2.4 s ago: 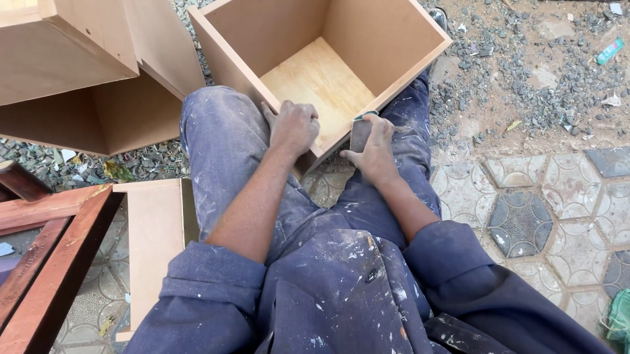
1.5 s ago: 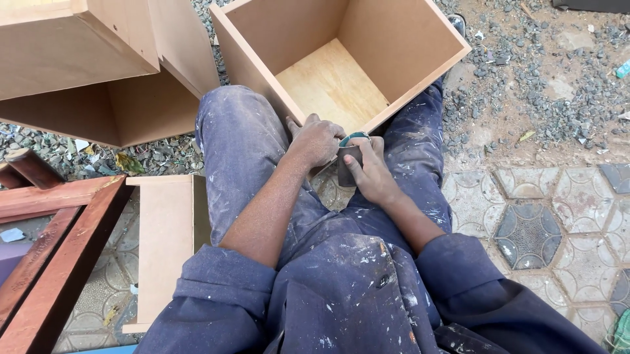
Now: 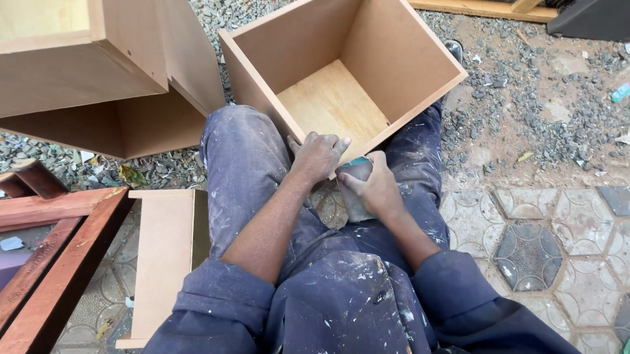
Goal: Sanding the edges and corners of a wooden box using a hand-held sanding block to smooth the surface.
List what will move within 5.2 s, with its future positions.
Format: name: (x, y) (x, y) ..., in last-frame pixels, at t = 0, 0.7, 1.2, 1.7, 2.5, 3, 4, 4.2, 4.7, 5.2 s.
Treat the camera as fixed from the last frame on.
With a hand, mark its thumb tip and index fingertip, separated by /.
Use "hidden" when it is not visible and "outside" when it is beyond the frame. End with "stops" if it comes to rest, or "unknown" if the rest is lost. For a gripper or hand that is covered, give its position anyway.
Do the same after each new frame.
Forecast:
folded grey and teal sandpaper: (355, 187) (382, 159) (371, 155) (371, 158) (372, 165) (369, 177) (379, 160) (373, 165) (357, 185) (381, 163)
left hand: (348, 140)/(340, 155) (346, 151)/(341, 145) (370, 175)/(364, 151) (367, 182)/(370, 158) (357, 173)/(373, 161) (348, 174)/(373, 158) (336, 176)/(337, 170) (338, 176)/(343, 161) (343, 147)/(345, 145) (351, 150)/(345, 162)
right hand: (338, 174)/(365, 161) (397, 147)/(403, 150) (383, 156)/(383, 151) (356, 177)/(379, 136) (363, 180)/(386, 137) (370, 178)/(371, 157) (354, 153)/(386, 146) (353, 157)/(385, 150) (337, 177)/(367, 169) (360, 156)/(396, 146)

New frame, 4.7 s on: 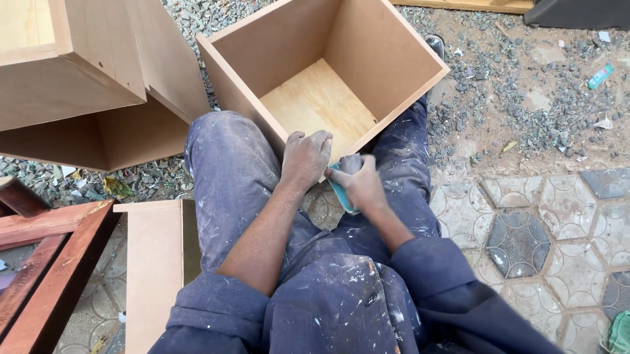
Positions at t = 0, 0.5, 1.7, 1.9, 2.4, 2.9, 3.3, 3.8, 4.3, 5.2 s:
folded grey and teal sandpaper: (345, 180) (368, 156) (338, 173) (380, 142) (379, 140) (386, 163) (383, 162) (383, 161) (359, 164) (345, 171)
left hand: (329, 142)/(331, 140) (337, 145)/(332, 158) (333, 137)/(331, 139) (330, 137)/(332, 135) (331, 138)/(336, 139) (336, 173)/(331, 152) (348, 190)/(337, 156) (332, 154)/(324, 156) (324, 157)/(323, 163) (324, 152)/(332, 150)
right hand: (325, 174)/(355, 163) (346, 151)/(383, 137) (320, 171)/(351, 157) (362, 137)/(395, 131) (360, 134)/(395, 127) (375, 145)/(393, 151) (369, 146)/(386, 150) (365, 147)/(384, 149) (337, 158)/(368, 148) (327, 168)/(355, 154)

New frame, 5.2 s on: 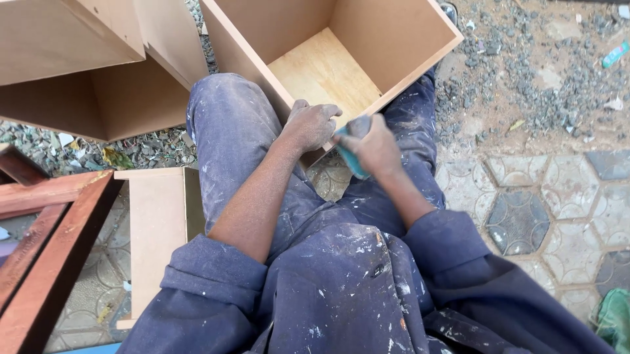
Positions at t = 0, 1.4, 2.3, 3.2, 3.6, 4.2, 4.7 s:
folded grey and teal sandpaper: (352, 143) (388, 118) (381, 126) (350, 149) (383, 123) (353, 147) (355, 142)
left hand: (331, 122)/(339, 122) (330, 131)/(334, 136) (327, 133)/(337, 134) (335, 125)/(342, 127) (334, 123)/(344, 119) (338, 123)/(352, 119) (332, 125)/(342, 124)
right hand: (334, 138)/(362, 126) (373, 114)/(405, 109) (361, 119)/(393, 116) (330, 141)/(361, 134) (363, 114)/(397, 109) (336, 141)/(369, 132) (340, 137)/(370, 128)

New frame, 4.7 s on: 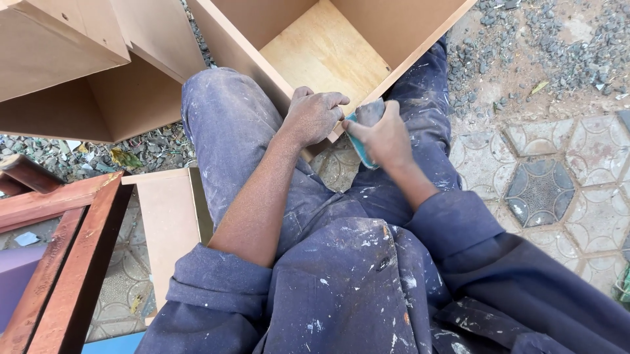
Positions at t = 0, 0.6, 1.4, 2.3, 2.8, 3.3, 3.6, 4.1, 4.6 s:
folded grey and teal sandpaper: (364, 128) (390, 107) (390, 104) (394, 80) (404, 90) (389, 108) (385, 112) (407, 98) (397, 106)
left hand: (338, 111)/(349, 109) (346, 94)/(350, 99) (348, 86)/(346, 88) (344, 84)/(335, 66) (348, 88)/(345, 85) (352, 86)/(349, 97) (351, 89)/(347, 100) (351, 102)/(347, 99) (350, 102)/(347, 97)
right hand: (347, 124)/(380, 112) (366, 103)/(402, 92) (367, 101)/(406, 82) (373, 84)/(412, 61) (385, 77)/(422, 68) (381, 88)/(409, 84) (370, 95)/(403, 91) (388, 90)/(421, 85) (375, 98)/(415, 89)

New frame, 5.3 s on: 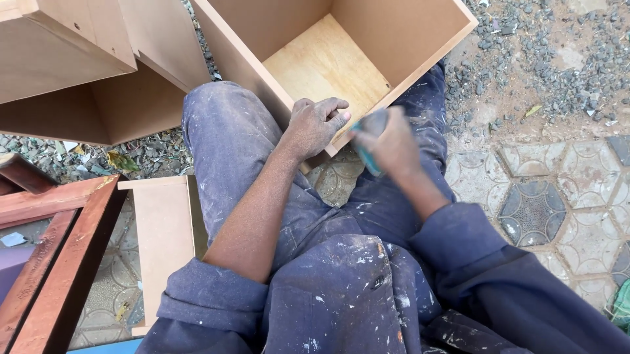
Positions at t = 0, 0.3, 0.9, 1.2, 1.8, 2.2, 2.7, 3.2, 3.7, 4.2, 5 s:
folded grey and teal sandpaper: (369, 137) (367, 141) (362, 144) (377, 148) (378, 124) (362, 133) (350, 138) (348, 135) (400, 103) (395, 108) (401, 113)
left hand: (347, 116)/(347, 108) (344, 116)/(346, 109) (340, 117)/(346, 112) (335, 115)/(345, 107) (340, 111)/(344, 104) (344, 111)/(347, 102) (347, 102)/(331, 79) (345, 104)/(333, 79) (351, 113)/(346, 99) (350, 115)/(345, 103) (360, 144)/(343, 130)
right hand: (350, 135)/(382, 118) (348, 138)/(382, 122) (343, 141)/(375, 127) (364, 138)/(396, 130) (370, 108)/(401, 109) (360, 109)/(385, 119) (349, 131)/(352, 115) (330, 133)/(351, 105) (385, 92)/(422, 84) (401, 80)/(414, 98) (379, 105)/(415, 95)

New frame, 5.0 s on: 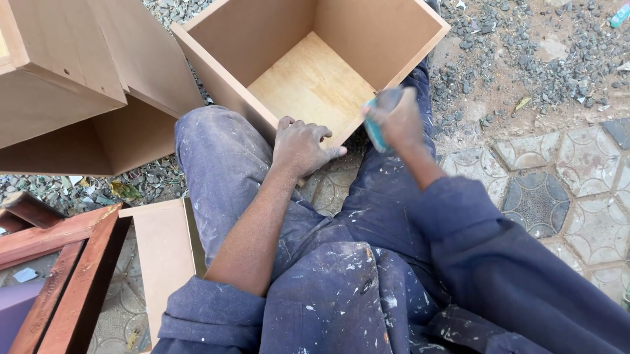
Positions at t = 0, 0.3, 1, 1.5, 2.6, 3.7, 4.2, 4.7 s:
folded grey and teal sandpaper: (382, 116) (355, 144) (364, 137) (356, 144) (375, 108) (331, 135) (331, 140) (340, 148)
left hand: (344, 149)/(327, 138) (334, 154)/(324, 149) (332, 155)/(324, 152) (333, 150)/(324, 153) (294, 128)/(291, 132) (294, 130)/(289, 137) (298, 130)/(293, 136) (300, 133)/(296, 141)
right hand: (359, 110)/(393, 97) (339, 137)/(371, 121) (345, 129)/(379, 114) (337, 139)/(368, 123) (351, 111)/(387, 84) (320, 150)/(336, 110) (319, 148)/(338, 116) (318, 154)/(349, 118)

